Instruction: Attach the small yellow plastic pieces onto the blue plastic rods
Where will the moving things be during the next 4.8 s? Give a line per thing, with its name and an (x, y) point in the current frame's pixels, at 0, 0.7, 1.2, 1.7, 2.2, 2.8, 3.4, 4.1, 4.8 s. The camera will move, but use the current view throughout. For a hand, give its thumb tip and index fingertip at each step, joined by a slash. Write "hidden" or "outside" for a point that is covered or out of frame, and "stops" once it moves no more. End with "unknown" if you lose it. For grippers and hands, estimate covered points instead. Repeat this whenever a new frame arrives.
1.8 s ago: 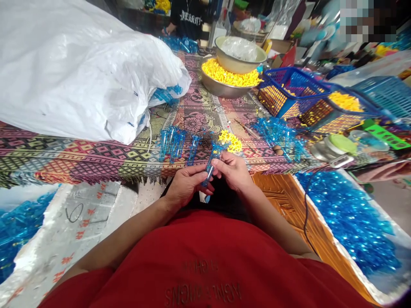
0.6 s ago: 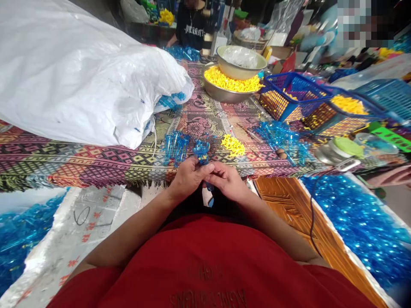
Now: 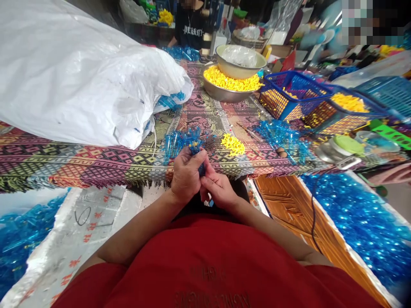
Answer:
translucent blue plastic rod assembly: (197, 157) (221, 169) (226, 179) (219, 173) (208, 170) (203, 176) (215, 165) (216, 164) (205, 165)
left hand: (207, 153)/(204, 154) (219, 179)/(217, 179) (222, 189)/(222, 190) (215, 182)/(217, 183) (197, 178)/(197, 176) (199, 179)/(197, 178) (219, 171)/(216, 171) (206, 176)/(204, 173) (196, 168)/(194, 167)
right hand: (201, 179)/(202, 192) (218, 184)/(216, 152) (212, 189)/(213, 171) (215, 174)/(210, 165) (216, 172)/(211, 163) (207, 179)/(209, 173) (221, 173)/(216, 161) (227, 161)/(225, 148) (213, 169)/(209, 157)

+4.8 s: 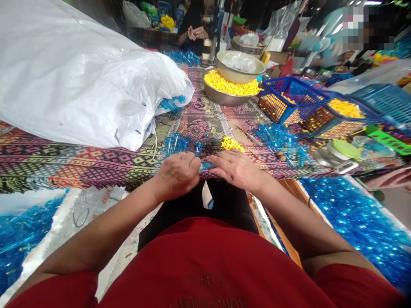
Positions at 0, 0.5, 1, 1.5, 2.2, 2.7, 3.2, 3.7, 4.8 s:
translucent blue plastic rod assembly: (205, 166) (197, 156) (218, 171) (218, 165) (209, 168) hidden hidden hidden hidden
translucent blue plastic rod half: (198, 150) (198, 150) (198, 150) (198, 150) (198, 150) (198, 150) (198, 150) (206, 144) (206, 160)
left hand: (197, 169)/(195, 168) (212, 166)/(212, 158) (219, 178)/(216, 176) (215, 174)/(214, 174) (208, 176)/(211, 171) unknown
right hand: (213, 170)/(210, 159) (212, 171)/(206, 160) (210, 189)/(207, 157) (213, 165)/(210, 157) (213, 170)/(207, 159) (227, 157)/(225, 146) (221, 160)/(219, 156) (243, 153)/(242, 155) (229, 158)/(226, 160)

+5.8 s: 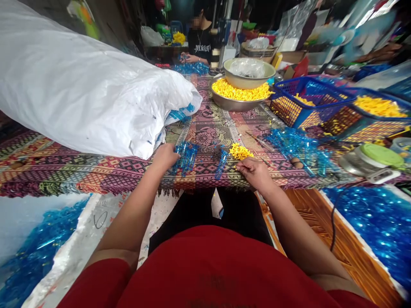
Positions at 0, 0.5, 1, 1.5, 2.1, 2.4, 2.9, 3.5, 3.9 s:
translucent blue plastic rod half: (177, 155) (172, 157) (214, 179) (214, 184) (214, 181) (207, 183) (209, 180) (207, 185) (213, 187)
left hand: (178, 154)/(175, 154) (175, 153)/(178, 150) (220, 181)/(221, 173) (224, 182)/(223, 179) (219, 176)/(221, 180) (214, 172)/(213, 175) (215, 170)/(212, 171) (214, 173)/(211, 172) (223, 182)/(221, 178)
right hand: (238, 166)/(237, 169) (239, 166)/(237, 168) (222, 167)/(220, 169) (223, 174)/(220, 178) (223, 178)/(213, 175) (245, 161)/(241, 159) (253, 161)/(250, 160) (245, 165)/(244, 167) (230, 169)/(230, 171)

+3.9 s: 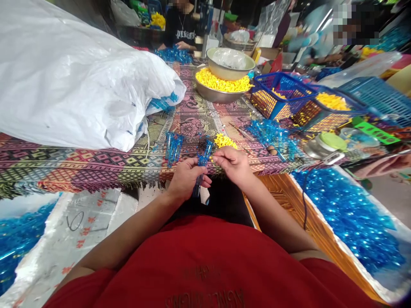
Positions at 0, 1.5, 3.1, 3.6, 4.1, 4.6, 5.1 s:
translucent blue plastic rod half: (208, 150) (215, 145) (208, 142) stops
translucent blue plastic rod half: (199, 175) (188, 171) hidden (194, 163) (197, 164) (197, 165) (195, 168)
small yellow plastic piece: (211, 157) (190, 157) hidden (196, 162) stops
left hand: (208, 169)/(206, 167) (193, 158)/(192, 163) unknown
right hand: (214, 157)/(214, 160) (221, 151)/(218, 148) (198, 159)/(200, 159) (202, 159)/(202, 163) (205, 162)/(199, 162) (206, 163)/(201, 164) (203, 161)/(198, 160)

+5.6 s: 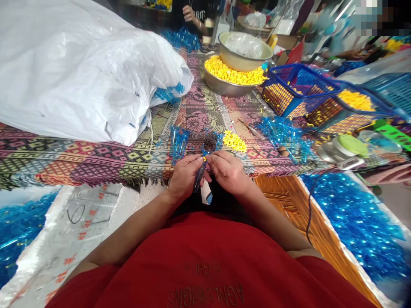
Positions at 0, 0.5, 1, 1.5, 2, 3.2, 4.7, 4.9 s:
translucent blue plastic rod half: (219, 141) (219, 141) (219, 141) (224, 139) (207, 158) (213, 164) (208, 169) (211, 168)
translucent blue plastic rod half: (200, 173) (199, 172) (197, 173) (190, 171) (187, 172) (211, 168) (208, 172) (211, 170)
small yellow plastic piece: (204, 158) (202, 157) (200, 156) (190, 153) (186, 153) (215, 157) (217, 152) (219, 150)
left hand: (207, 160)/(209, 165) (201, 159)/(200, 162) (199, 155)/(199, 160) (192, 153)/(190, 156) (190, 157)/(187, 154) (215, 165)/(216, 157) (210, 169)/(212, 172) (210, 172)/(210, 179)
right hand: (211, 163)/(203, 160) (203, 162)/(200, 164) (207, 155)/(204, 155) (228, 148)/(228, 137) (212, 163)/(210, 157) (219, 158)/(221, 154) (214, 157)/(219, 161) (214, 157)/(220, 161)

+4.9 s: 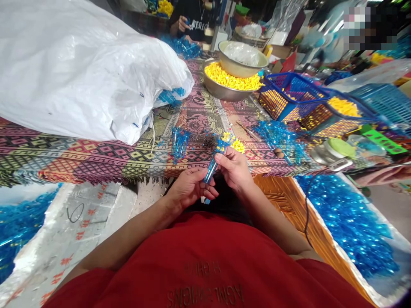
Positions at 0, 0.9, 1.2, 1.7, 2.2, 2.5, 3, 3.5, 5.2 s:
translucent blue plastic rod half: (213, 165) (203, 160) (194, 154) (199, 151) (225, 173) (211, 166) (211, 164) (204, 162) hidden
translucent blue plastic rod half: (212, 168) (203, 161) (195, 156) (199, 152) (223, 175) (210, 168) (209, 165) (203, 163) hidden
small yellow plastic piece: (220, 149) (202, 159) (191, 144) (198, 146) (204, 159) (207, 167) hidden hidden hidden
left hand: (211, 170)/(211, 177) (210, 161)/(210, 161) (202, 146)/(200, 147) (211, 159)/(203, 154) (219, 183)/(221, 176) (210, 182)/(209, 180) (207, 173)/(205, 165) (200, 169)/(198, 155) unknown
right hand: (215, 156)/(221, 160) (199, 172)/(208, 174) (197, 173)/(199, 181) (199, 176)/(191, 176) (204, 185)/(209, 164) (210, 179)/(205, 153) (212, 172)/(208, 159) (216, 162)/(216, 153) (222, 153)/(221, 152)

